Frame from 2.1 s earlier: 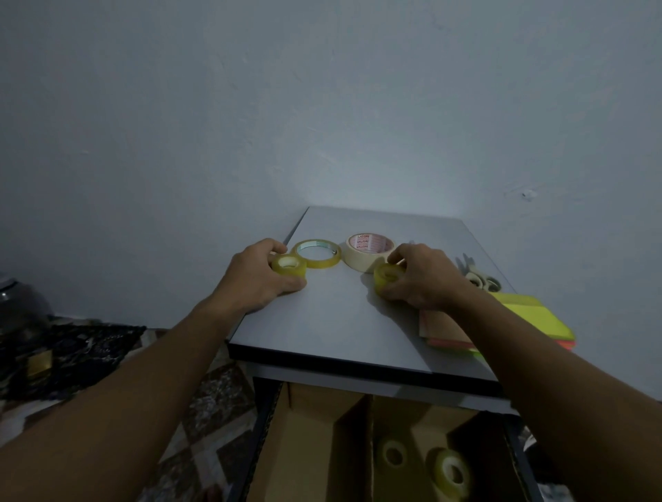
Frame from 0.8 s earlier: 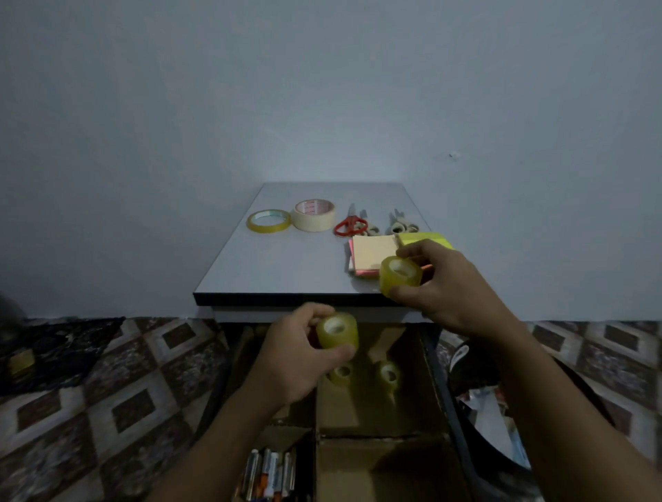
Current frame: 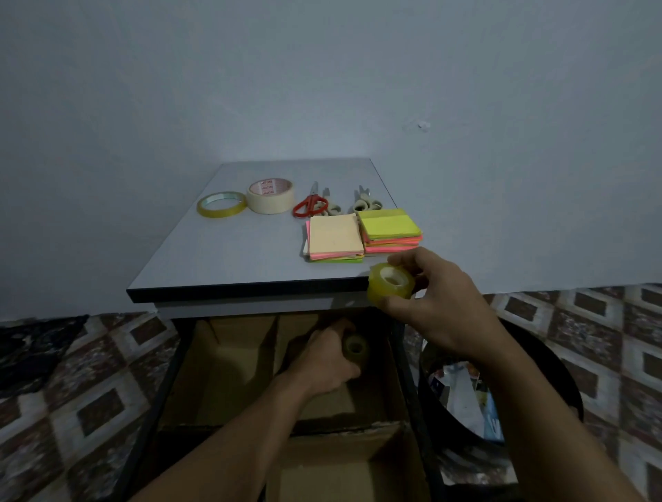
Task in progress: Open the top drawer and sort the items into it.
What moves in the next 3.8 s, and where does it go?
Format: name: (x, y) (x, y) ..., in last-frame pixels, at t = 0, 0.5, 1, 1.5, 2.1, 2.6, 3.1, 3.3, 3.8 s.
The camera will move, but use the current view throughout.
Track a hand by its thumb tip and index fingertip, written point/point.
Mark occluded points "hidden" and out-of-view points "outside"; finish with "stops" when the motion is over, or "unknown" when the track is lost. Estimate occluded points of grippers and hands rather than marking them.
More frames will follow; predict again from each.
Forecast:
small yellowish tape roll: (390, 285) (388, 285) (388, 286) (389, 290) (316, 336) (305, 348) stops
left hand: (358, 368)/(357, 329) (373, 361)/(366, 322) (358, 378)/(358, 329) (363, 370)/(361, 318) (201, 365)/(198, 339) (205, 370)/(206, 346) (209, 379)/(205, 346) (206, 375)/(204, 342) (199, 209)/(197, 198)
right hand: (378, 299)/(388, 260) (376, 299)/(386, 259) (377, 300)/(387, 260) (376, 305)/(386, 265) (307, 358)/(309, 316) (300, 360)/(301, 331) (298, 367)/(297, 336) (296, 356)/(294, 324) (268, 205)/(269, 195)

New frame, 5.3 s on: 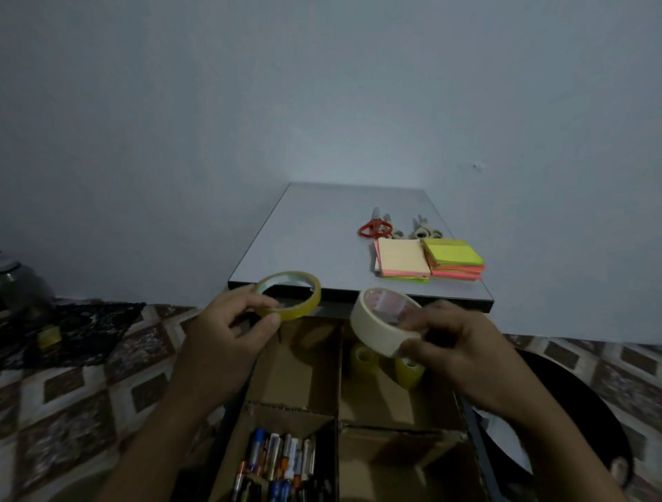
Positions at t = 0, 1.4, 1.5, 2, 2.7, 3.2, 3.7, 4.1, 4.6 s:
thin yellow tape ring: (288, 294) (378, 376) (385, 381) (388, 397) stops
cream masking tape roll: (386, 321) (389, 402) stops
red-handled scissors: (375, 226) (375, 226) (375, 226) (375, 226) (375, 226) (375, 226) (381, 223) (376, 219) (340, 200)
white-handled scissors: (420, 229) (420, 229) (420, 229) (420, 229) (420, 229) (420, 229) (418, 229) (419, 225) (415, 191)
left hand: (276, 314)/(276, 307) (372, 392)/(374, 380) (381, 395)/(383, 382) (386, 413)/(386, 399) (375, 350)/(376, 334) (390, 214)/(377, 200) (393, 238)/(380, 218) (385, 234)/(377, 215) (347, 221)/(343, 198)
right hand: (403, 347)/(396, 335) (442, 349)/(430, 350) (452, 346)/(440, 347) (452, 352)/(440, 356) (436, 349)/(425, 347) (446, 209)/(439, 207) (411, 232)/(427, 231) (420, 235)/(427, 231) (415, 204)/(417, 201)

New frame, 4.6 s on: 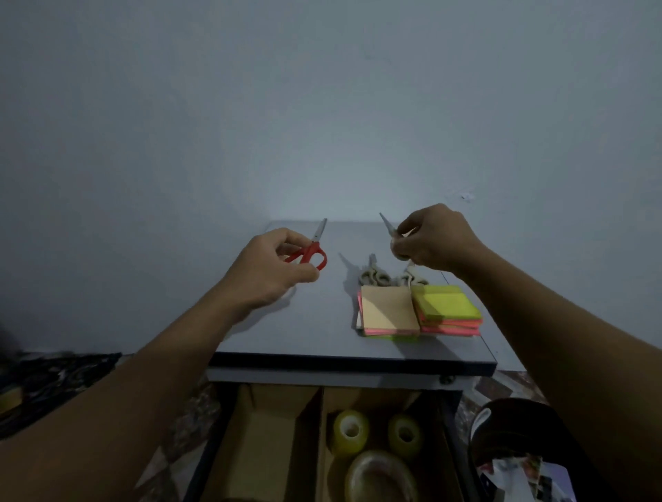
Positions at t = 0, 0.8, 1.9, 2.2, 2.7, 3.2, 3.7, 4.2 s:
red-handled scissors: (311, 249) (237, 484) (271, 474) (255, 486) stops
white-handled scissors: (396, 236) (362, 337) (359, 386) (346, 390) (268, 453) (274, 466) (279, 477) (279, 477)
left hand: (320, 275)/(314, 248) outside (256, 500)/(275, 463) (237, 450)/(252, 429) (206, 443)/(220, 414) (216, 442)/(224, 411) (236, 357)/(246, 349) (361, 269)/(353, 258)
right hand: (397, 249)/(400, 245) (373, 362)/(367, 336) (364, 409)/(360, 385) (349, 419)/(346, 392) (259, 450)/(269, 455) (264, 456)/(279, 457) (318, 373)/(307, 362) (420, 268)/(421, 271)

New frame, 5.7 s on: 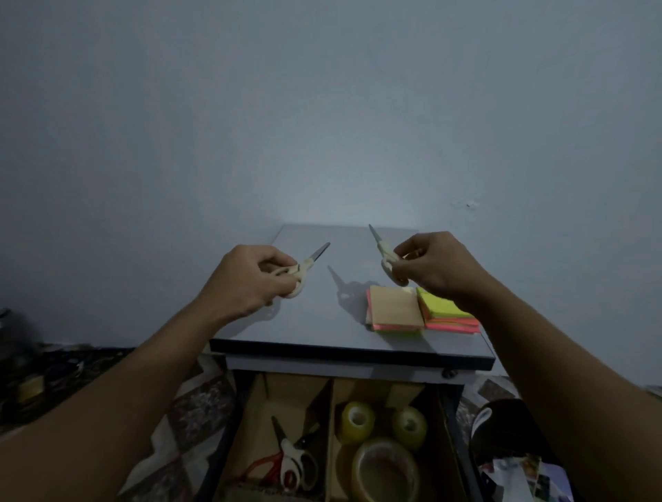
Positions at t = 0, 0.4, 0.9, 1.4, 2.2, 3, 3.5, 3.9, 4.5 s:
white-handled scissors: (300, 271) (255, 402) (291, 438) (297, 453) hidden hidden (298, 455) stops
white-handled scissors: (389, 257) (371, 324) (370, 396) (366, 417) (281, 447) (299, 445) stops
left hand: (293, 281)/(296, 269) (245, 421)/(252, 401) (294, 445)/(288, 438) (293, 439)/(296, 427) (237, 425)/(245, 400) (242, 426)/(243, 398) (342, 303)/(343, 306) (379, 307)/(374, 308) (386, 321)/(374, 321)
right hand: (390, 269)/(393, 260) (380, 349)/(377, 334) (380, 427)/(374, 407) (373, 444)/(373, 425) (283, 448)/(296, 438) (290, 454)/(287, 448) (473, 313)/(463, 318) (452, 293)/(472, 303) (451, 310)/(464, 312)

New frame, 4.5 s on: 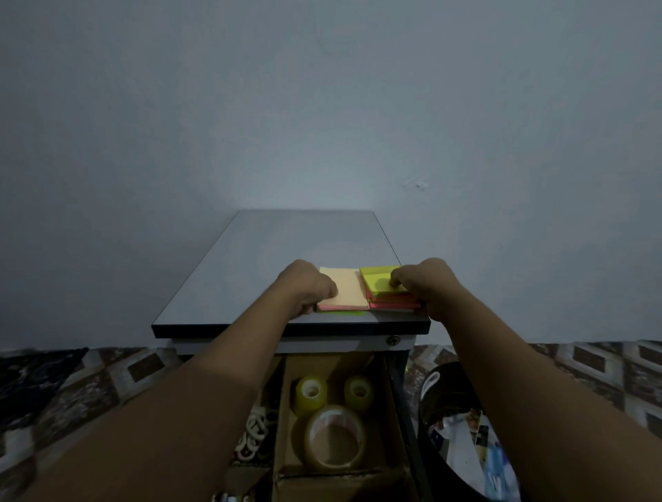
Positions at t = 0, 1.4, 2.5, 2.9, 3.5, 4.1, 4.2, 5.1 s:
peach-topped sticky note stack: (342, 289) (330, 330) outside outside outside stops
yellow-topped sticky note stack: (388, 286) (395, 321) (404, 381) (404, 401) (387, 436) (366, 485) (368, 486) (357, 491)
left hand: (332, 296)/(322, 297) (310, 337)/(319, 312) outside outside/(359, 494) (324, 437)/(329, 450) (347, 482)/(352, 437) (348, 480)/(353, 442) (341, 460)/(345, 431)
right hand: (392, 281)/(404, 282) (403, 322)/(407, 324) (415, 378)/(406, 367) (410, 394)/(403, 371) (395, 423)/(389, 410) (377, 446)/(366, 442) (378, 449)/(367, 441) outside/(362, 417)

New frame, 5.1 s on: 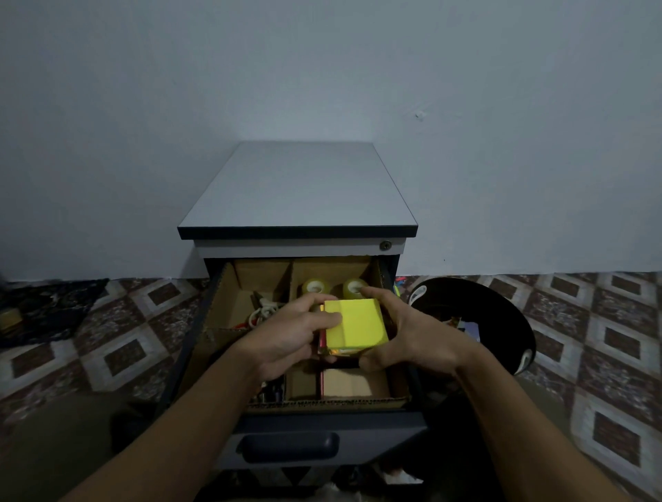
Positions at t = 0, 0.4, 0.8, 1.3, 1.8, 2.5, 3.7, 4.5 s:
yellow-topped sticky note stack: (353, 326) (355, 325) (356, 328) (354, 337) (360, 360) (347, 370) stops
drawer with cardboard dividers: (289, 340) (289, 340) (289, 340) (289, 340) (289, 340) (289, 340) (288, 342) (293, 293)
left hand: (341, 316)/(344, 302) (339, 326)/(342, 295) (341, 349)/(337, 296) (336, 343)/(338, 313) (342, 365)/(340, 335) (338, 360)/(336, 354) (276, 366)/(261, 315) (279, 288)/(262, 243)
right hand: (361, 364)/(358, 292) (360, 363)/(360, 301) (362, 363)/(364, 305) (363, 374)/(359, 313) (375, 344)/(361, 321) (393, 317)/(381, 307) (333, 371)/(348, 336) (331, 292)/(345, 259)

